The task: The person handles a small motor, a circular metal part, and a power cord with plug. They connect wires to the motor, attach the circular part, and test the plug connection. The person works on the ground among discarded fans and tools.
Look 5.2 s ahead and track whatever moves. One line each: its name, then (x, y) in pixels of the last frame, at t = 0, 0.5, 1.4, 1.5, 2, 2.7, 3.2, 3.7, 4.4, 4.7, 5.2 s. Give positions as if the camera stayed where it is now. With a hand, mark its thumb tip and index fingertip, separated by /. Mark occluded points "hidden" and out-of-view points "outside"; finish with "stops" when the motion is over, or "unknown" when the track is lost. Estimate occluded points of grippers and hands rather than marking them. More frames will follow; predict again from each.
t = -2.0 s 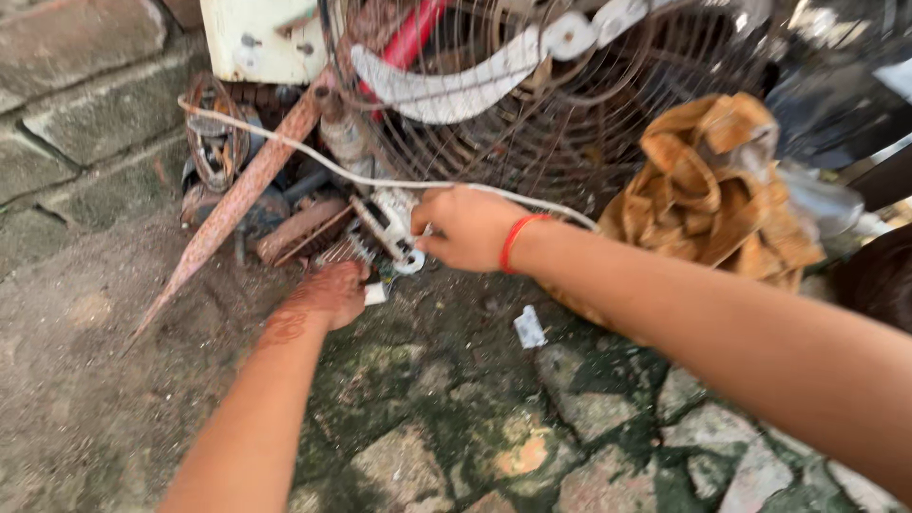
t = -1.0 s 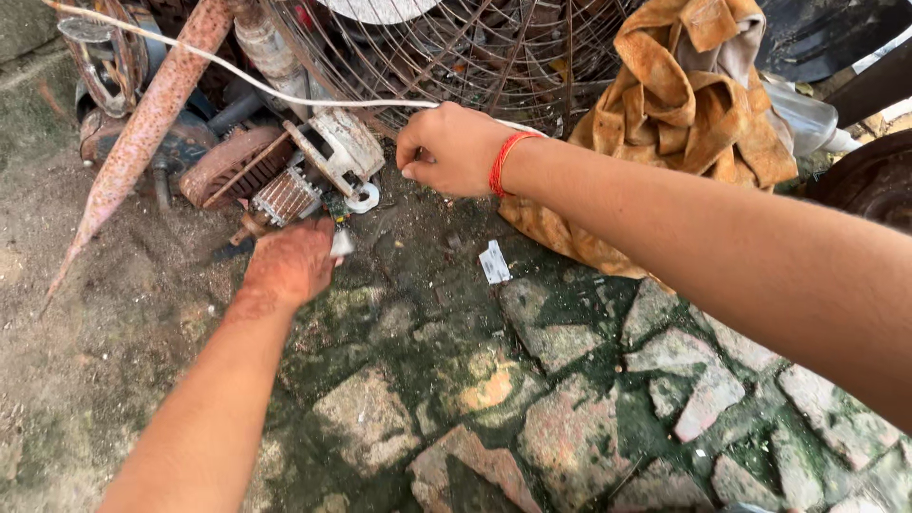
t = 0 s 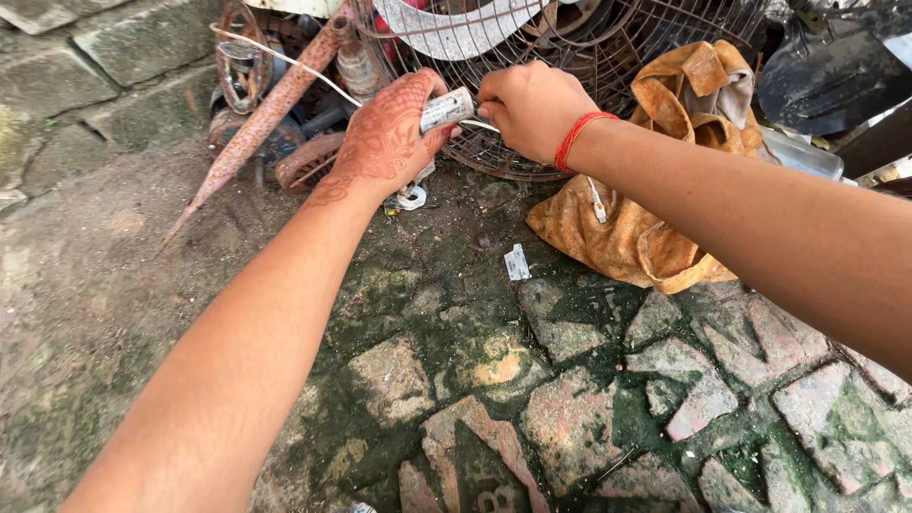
white cylindrical capacitor: (446, 108) (443, 105) (450, 136) (450, 133) (452, 124) (773, 201) (774, 237) (774, 267) stops
small dark metal piece: hidden hidden hidden hidden hidden hidden hidden hidden (484, 247) (471, 246) (467, 238)
left hand: (457, 130)/(440, 98) (450, 135)/(439, 92) (432, 153)/(454, 124) (445, 159)/(451, 122) (462, 151)/(447, 125) (508, 173)/(511, 140) (473, 166)/(477, 137) (390, 164)/(388, 141) (388, 205)/(386, 186) (399, 214)/(400, 199) (426, 226)/(426, 208)
right hand: (484, 107)/(489, 112) (487, 105)/(486, 103) (505, 143)/(499, 138) (508, 142)/(509, 130) (494, 135)/(498, 127) (813, 177)/(832, 182) (908, 217)/(883, 192) (655, 42)/(687, 51) (509, 263)/(484, 252) (501, 262)/(464, 248) (480, 263)/(482, 263)

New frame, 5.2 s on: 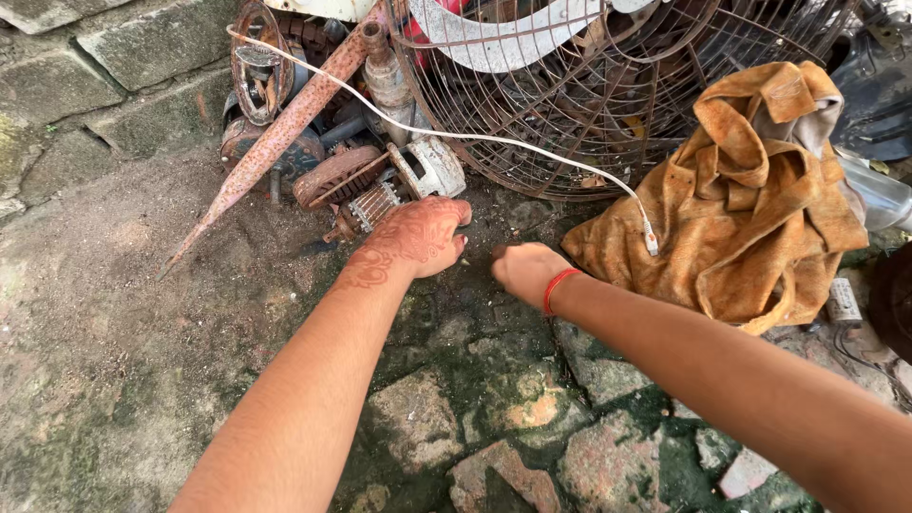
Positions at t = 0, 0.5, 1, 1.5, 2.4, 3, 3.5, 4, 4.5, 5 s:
small dark metal piece: (499, 252) (496, 180) (501, 128) (544, 69) hidden hidden hidden hidden hidden hidden
left hand: (463, 244)/(462, 223) (493, 200)/(495, 176) (506, 143)/(498, 126) (525, 39)/(541, 59) (626, 120)/(624, 73) (521, 135)/(522, 87) (395, 173)/(382, 158) (350, 214)/(347, 199) (370, 212)/(367, 190) (366, 215)/(361, 193)
right hand: (514, 281)/(515, 281) (511, 178)/(504, 177) (509, 151)/(499, 118) (545, 80)/(545, 47) (901, 197)/(876, 199) (888, 307)/(908, 309) (780, 188)/(809, 186) (465, 197)/(481, 196) (400, 255)/(408, 219) (380, 265)/(393, 226)

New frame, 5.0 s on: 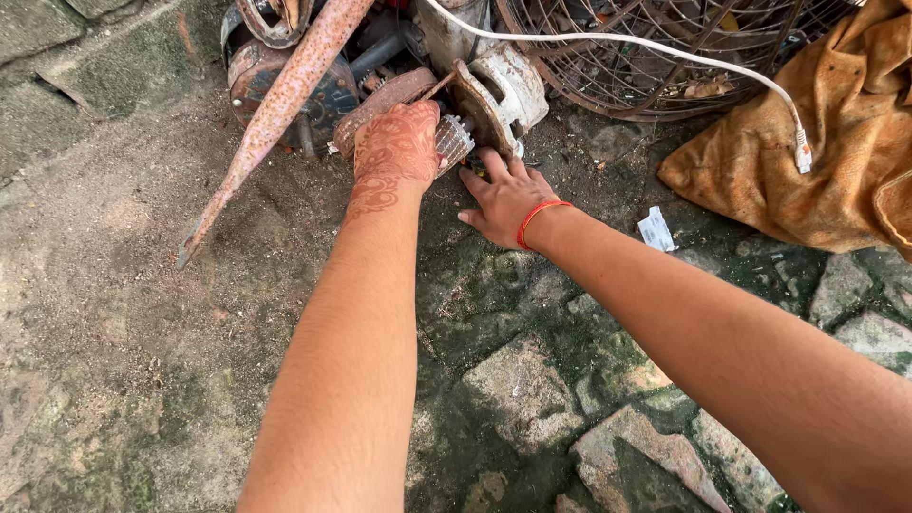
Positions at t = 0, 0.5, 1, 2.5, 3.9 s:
white round disc part: hidden hidden (610, 199) (670, 152) outside
left hand: (436, 157)/(426, 130) (434, 149)/(425, 121) (618, 154)/(599, 138) (661, 169)/(652, 139) (895, 89)/(851, 36)
right hand: (460, 215)/(464, 168) (536, 204)/(525, 184) (611, 188)/(607, 143) (705, 153)/(675, 138) outside

